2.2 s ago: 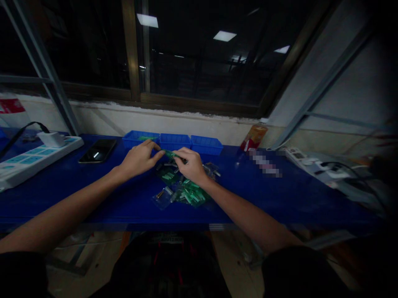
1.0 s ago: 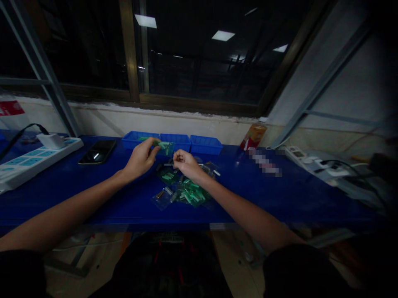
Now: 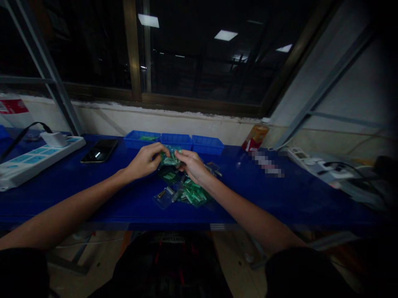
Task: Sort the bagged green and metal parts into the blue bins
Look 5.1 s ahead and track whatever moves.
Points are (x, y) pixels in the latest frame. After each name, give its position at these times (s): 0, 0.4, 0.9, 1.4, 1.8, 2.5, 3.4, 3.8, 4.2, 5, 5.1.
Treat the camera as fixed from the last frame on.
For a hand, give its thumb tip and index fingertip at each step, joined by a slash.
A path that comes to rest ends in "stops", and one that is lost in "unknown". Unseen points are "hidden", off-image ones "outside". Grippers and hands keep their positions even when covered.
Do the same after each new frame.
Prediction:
left hand: (159, 156)/(169, 157) (158, 141)/(159, 140) (167, 148)/(168, 152) (171, 159)/(172, 155) (173, 155)/(171, 147) (171, 157)/(169, 160) (170, 154)/(171, 148) (174, 161)/(174, 162) (175, 167)/(172, 170) (170, 151)/(171, 162) (171, 153)/(171, 160)
right hand: (174, 153)/(174, 158) (175, 153)/(176, 156) (172, 159)/(170, 156) (183, 158)/(174, 159) (182, 153)/(183, 148) (181, 157)/(184, 159) (180, 158)/(180, 160) (182, 158)/(177, 152) (184, 158)/(178, 146) (182, 163)/(175, 166) (182, 161)/(175, 164)

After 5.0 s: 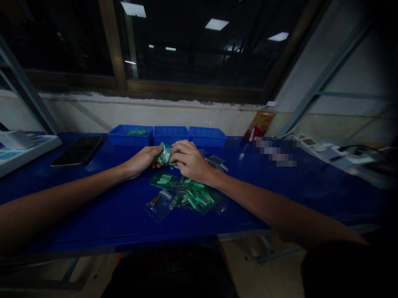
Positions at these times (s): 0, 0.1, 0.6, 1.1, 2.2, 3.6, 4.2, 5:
small bag of green parts: (165, 154) (165, 153) (171, 152) (170, 147) (168, 146) (174, 154) (130, 130) (140, 128)
left hand: (164, 144)/(165, 157) (165, 147)/(165, 156) (162, 155)/(166, 151) (162, 151)/(164, 151) (165, 151)/(164, 148) (170, 156)/(168, 156) (127, 134)/(133, 133) (138, 143)/(136, 134)
right hand: (178, 157)/(171, 162) (179, 156)/(171, 160) (177, 144)/(178, 156) (178, 148)/(173, 149) (174, 152)/(172, 154) (173, 161)/(168, 146) (171, 163)/(168, 147) (164, 190)/(161, 173)

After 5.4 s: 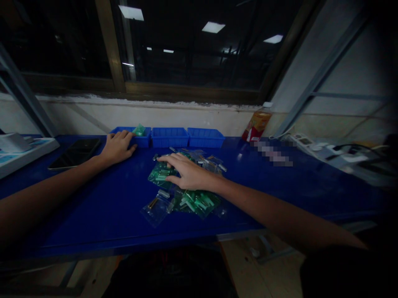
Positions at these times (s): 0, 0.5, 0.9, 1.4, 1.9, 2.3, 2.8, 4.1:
small bag of green parts: (161, 173) (169, 158) (166, 155) (170, 152) (170, 156) (175, 155) (169, 155) (166, 150)
left hand: (136, 145)/(135, 136) (153, 148)/(152, 146) (161, 148)/(160, 163) (165, 153)/(163, 158) (167, 158)/(166, 161) (165, 151)/(166, 155) (164, 151)/(162, 157) (156, 140)/(163, 158)
right hand: (167, 178)/(157, 161) (176, 159)/(168, 156) (172, 160)/(161, 155) (174, 150)/(179, 155) (173, 161)/(181, 167) (179, 156)/(174, 156) (180, 157)/(170, 153) (177, 152)/(174, 152)

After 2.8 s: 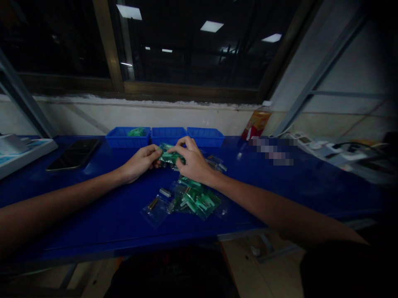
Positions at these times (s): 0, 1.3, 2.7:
left hand: (164, 151)/(162, 157) (155, 140)/(163, 158) (164, 151)/(161, 155)

